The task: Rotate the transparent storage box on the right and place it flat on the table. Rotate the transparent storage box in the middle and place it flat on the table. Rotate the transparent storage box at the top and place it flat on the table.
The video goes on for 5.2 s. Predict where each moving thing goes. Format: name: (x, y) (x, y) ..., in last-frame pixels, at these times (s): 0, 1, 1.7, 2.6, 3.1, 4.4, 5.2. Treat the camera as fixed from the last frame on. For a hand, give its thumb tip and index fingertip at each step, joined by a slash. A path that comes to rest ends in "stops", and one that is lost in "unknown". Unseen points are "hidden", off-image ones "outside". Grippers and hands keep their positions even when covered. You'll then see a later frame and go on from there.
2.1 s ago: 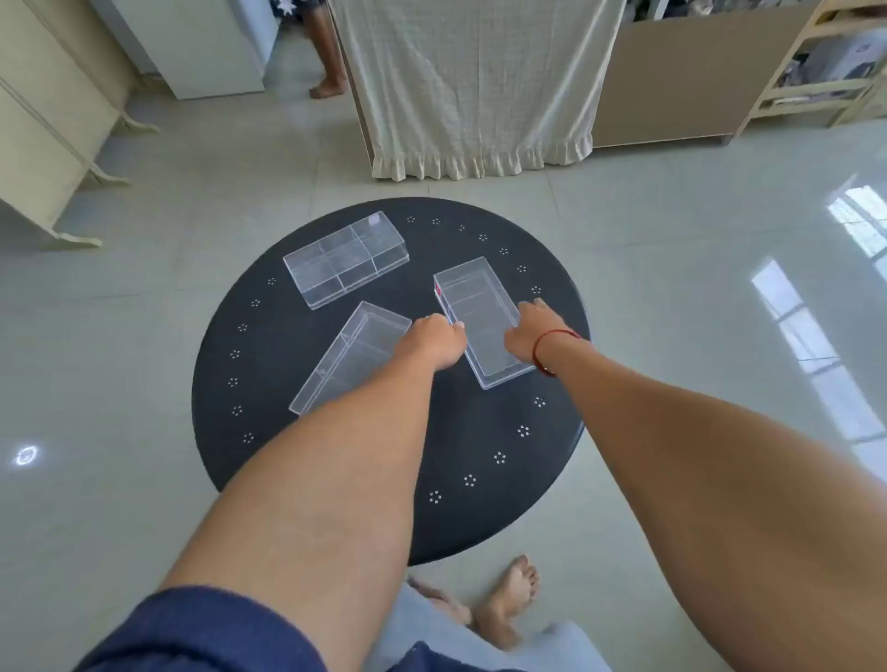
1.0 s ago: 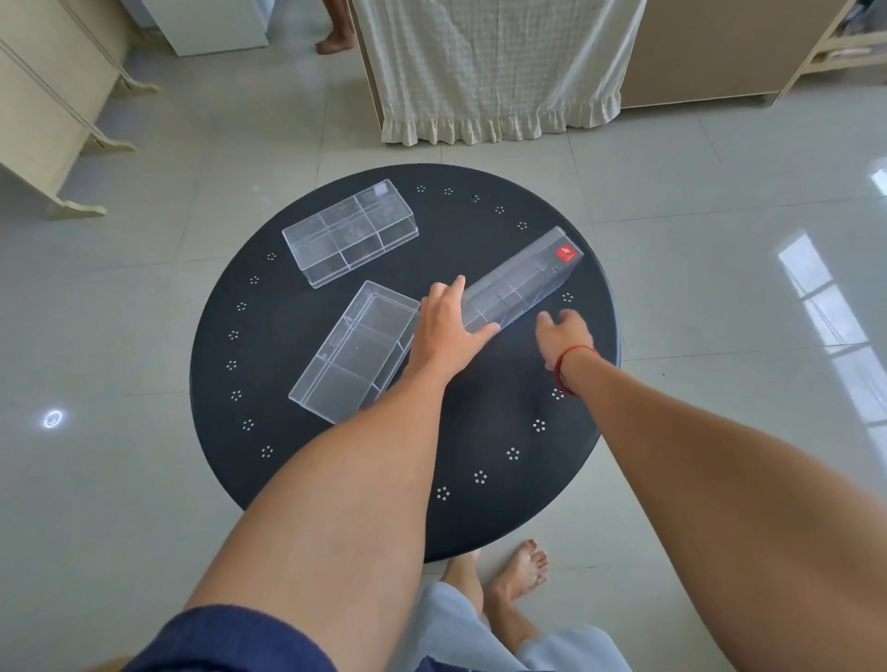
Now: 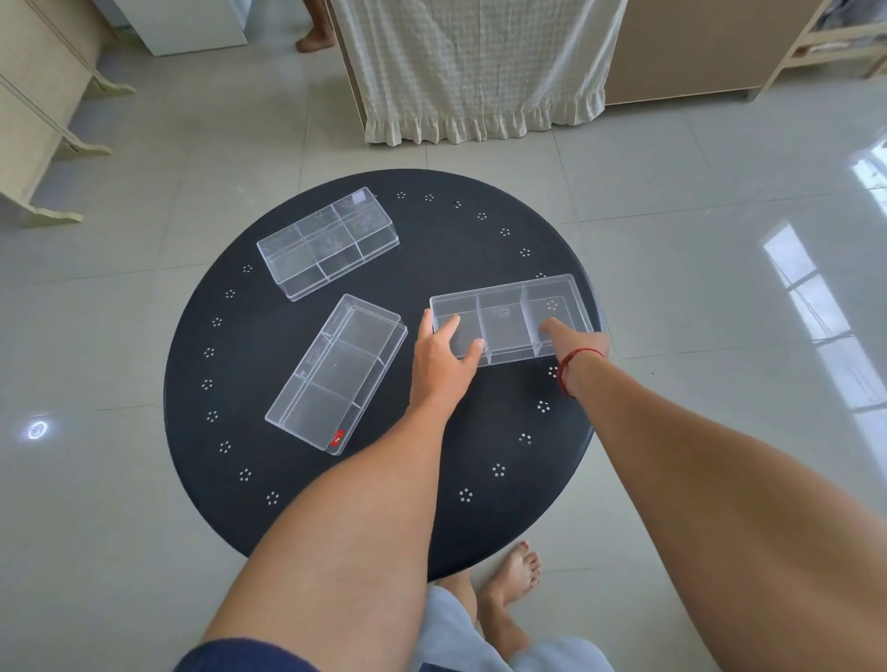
clear plastic three-compartment storage box: (509, 320) (518, 356) (526, 350) stops
clear plastic three-compartment storage box: (337, 373) (337, 373) (305, 355) (299, 324) (308, 337) (350, 425) (350, 425)
left hand: (479, 339)/(454, 316) (459, 346)/(432, 318) (319, 361)/(306, 331) (249, 300)/(214, 298) (253, 320)/(249, 323) (303, 369)/(283, 333) (298, 248)/(296, 242)
right hand: (549, 328)/(580, 338) (523, 347)/(529, 307) (349, 338)/(378, 305) (335, 266)/(386, 285) (352, 289)/(388, 291) (350, 357)/(357, 313) (347, 226)/(375, 209)

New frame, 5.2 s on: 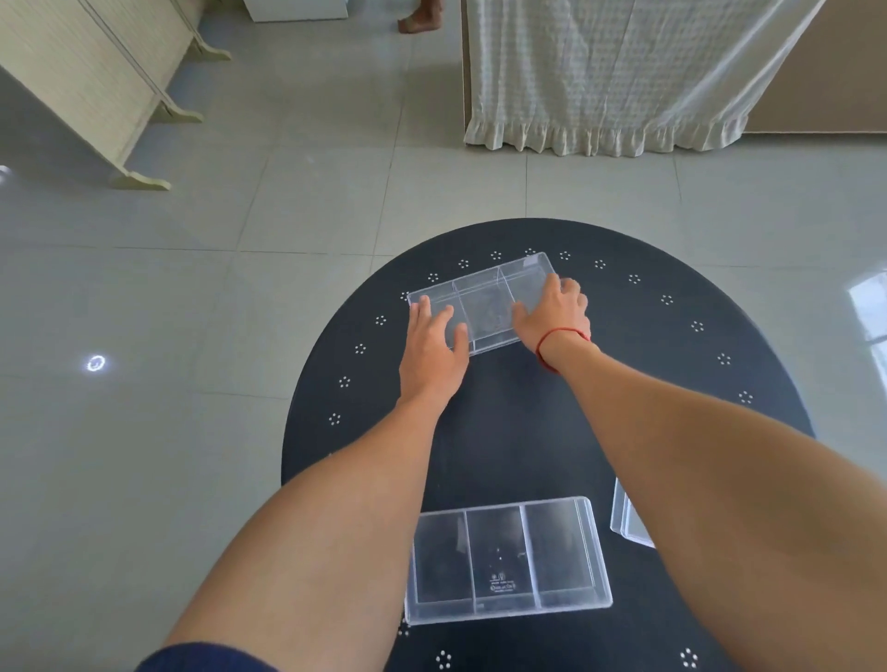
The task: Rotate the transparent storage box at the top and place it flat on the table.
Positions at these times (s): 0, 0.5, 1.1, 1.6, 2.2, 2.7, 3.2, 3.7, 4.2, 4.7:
clear plastic three-compartment storage box: (485, 303) (494, 377) (499, 338) (519, 369) (527, 388) (482, 368) (423, 342) (391, 324) (375, 323) (379, 322)
left hand: (460, 323)/(450, 307) (443, 345)/(410, 359) (439, 304)/(406, 299) (484, 367)/(459, 368) (518, 381)/(492, 335) (469, 379)/(445, 339) (411, 352)/(385, 311) (379, 333)/(358, 303) (389, 330)/(370, 304) (652, 452)/(622, 398)
right hand: (519, 303)/(548, 282) (529, 365)/(587, 336) (549, 282)/(606, 286) (572, 353)/(609, 332) (565, 398)/(567, 346) (516, 382)/(516, 336) (453, 354)/(455, 309) (412, 334)/(421, 294) (431, 337)/(449, 289) (692, 464)/(723, 416)

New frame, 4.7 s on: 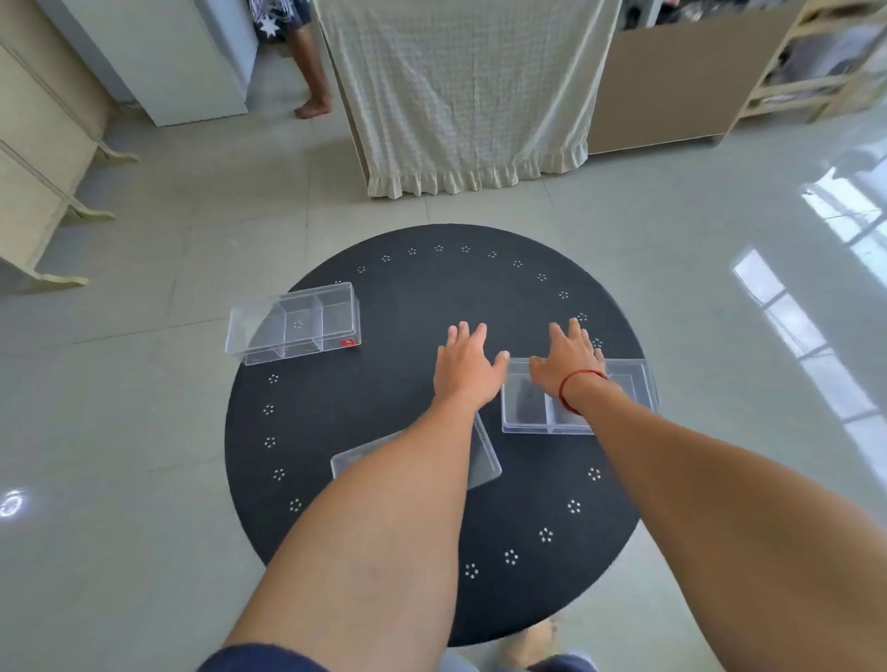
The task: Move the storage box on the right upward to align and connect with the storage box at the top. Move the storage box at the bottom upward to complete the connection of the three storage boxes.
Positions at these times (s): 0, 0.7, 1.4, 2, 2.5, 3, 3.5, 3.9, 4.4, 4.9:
clear plastic three-compartment storage box: (578, 396) (533, 363) (362, 389) (309, 390) (302, 379) (299, 374) stops
clear plastic three-compartment storage box: (416, 464) (416, 464) (416, 464) (416, 464) (416, 464) (416, 464) (416, 464) (416, 464) (409, 469) (321, 469)
left hand: (502, 349)/(480, 322) (526, 370)/(497, 330) (353, 402)/(318, 369) (303, 407)/(274, 376) (296, 393)/(269, 364) (293, 387)/(267, 358) (289, 380)/(262, 354) (352, 413)/(328, 388) (393, 469)/(357, 430) (307, 469)/(275, 437)
right hand: (538, 357)/(555, 322) (540, 373)/(566, 329) (389, 398)/(381, 360) (328, 405)/(322, 367) (320, 391)/(316, 354) (318, 385)/(314, 349) (317, 377)/(313, 341) (382, 403)/(387, 365) (418, 475)/(418, 415) (333, 480)/(335, 427)

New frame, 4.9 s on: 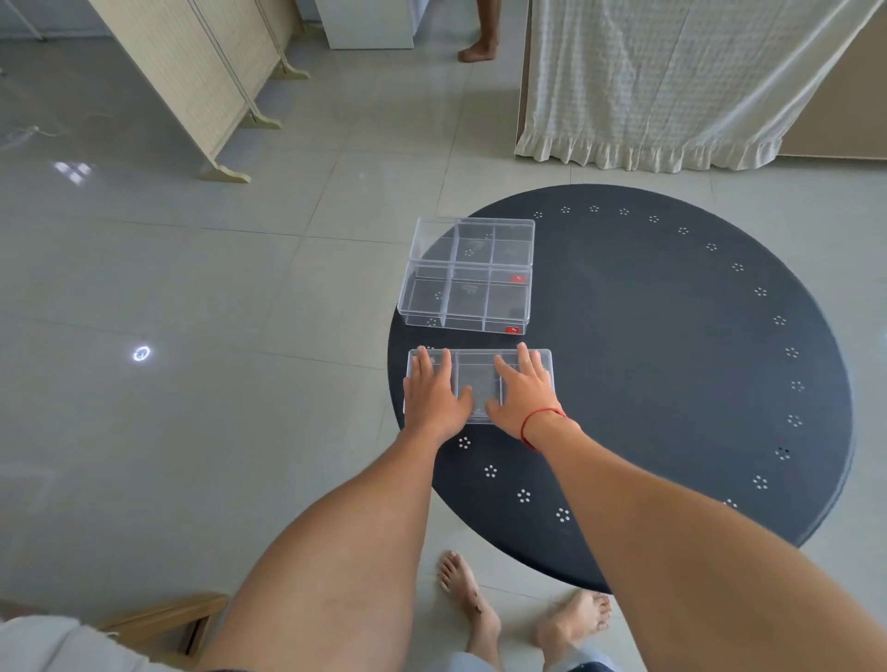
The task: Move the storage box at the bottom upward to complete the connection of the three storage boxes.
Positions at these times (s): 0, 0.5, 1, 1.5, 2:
clear plastic three-compartment storage box: (478, 385) (454, 361) (454, 350) stops
left hand: (467, 381)/(442, 345) (443, 360)/(419, 328) (445, 350)/(422, 318) (446, 348)/(421, 317) (545, 329)/(519, 299)
right hand: (490, 397)/(497, 352) (460, 379)/(480, 339) (464, 368)/(482, 330) (466, 364)/(482, 326) (583, 351)/(600, 321)

